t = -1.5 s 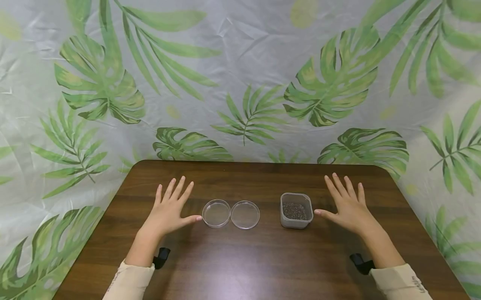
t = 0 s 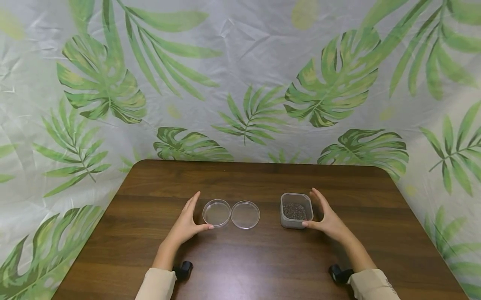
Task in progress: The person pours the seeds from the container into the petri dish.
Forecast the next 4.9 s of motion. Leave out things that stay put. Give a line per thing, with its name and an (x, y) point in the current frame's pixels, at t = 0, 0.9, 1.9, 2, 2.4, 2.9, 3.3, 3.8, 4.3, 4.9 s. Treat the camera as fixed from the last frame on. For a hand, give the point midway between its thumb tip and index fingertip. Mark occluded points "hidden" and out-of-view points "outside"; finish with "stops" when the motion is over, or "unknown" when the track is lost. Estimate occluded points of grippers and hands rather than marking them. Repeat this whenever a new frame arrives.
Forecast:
square plastic seed container: (297, 210) (297, 210) (299, 208) (299, 206) (299, 203) (292, 198) (281, 195) (266, 194) (253, 192) (242, 192)
right hand: (310, 204) (306, 206) (308, 203) (308, 202) (308, 199) (301, 194) (289, 192) (271, 192) (258, 190) (246, 191)

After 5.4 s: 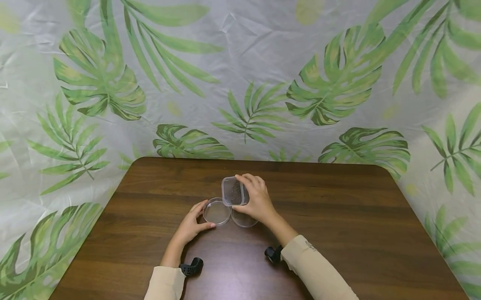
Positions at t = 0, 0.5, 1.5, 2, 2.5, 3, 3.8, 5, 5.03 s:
right hand: (237, 191) (233, 194) (229, 196) (228, 196) unknown

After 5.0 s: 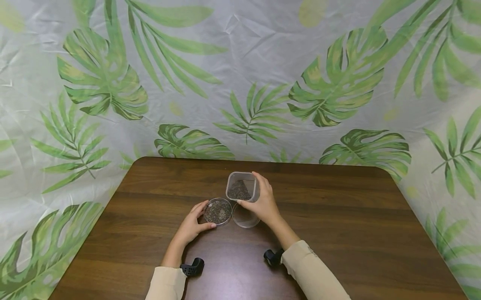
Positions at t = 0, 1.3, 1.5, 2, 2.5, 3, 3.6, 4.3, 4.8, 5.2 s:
square plastic seed container: (242, 187) (271, 187) (277, 189) (290, 192) (298, 196) stops
right hand: (248, 185) (279, 184) (285, 186) (298, 190) (306, 194) (309, 195) (311, 196) (305, 192) (290, 196) (275, 200)

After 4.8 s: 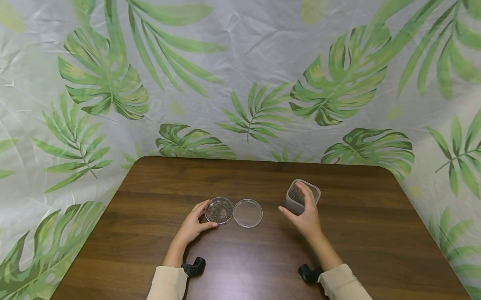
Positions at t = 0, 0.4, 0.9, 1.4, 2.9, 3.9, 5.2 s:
clear petri dish lid: (248, 212) (248, 212) (248, 212) (248, 212) (248, 212) (245, 209) (235, 205)
right hand: (291, 196) (276, 200) (262, 205) (255, 209) (251, 210) (246, 205) (235, 202)

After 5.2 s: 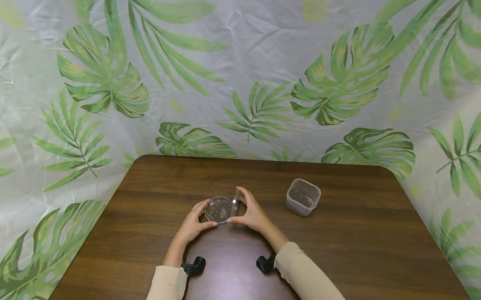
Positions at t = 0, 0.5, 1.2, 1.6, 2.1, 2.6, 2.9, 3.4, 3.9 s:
clear petri dish lid: (235, 205) (233, 205) (227, 206) (224, 207) (223, 207) (221, 208) stops
right hand: (235, 202) (235, 203) (230, 204) (229, 205) (227, 206) stops

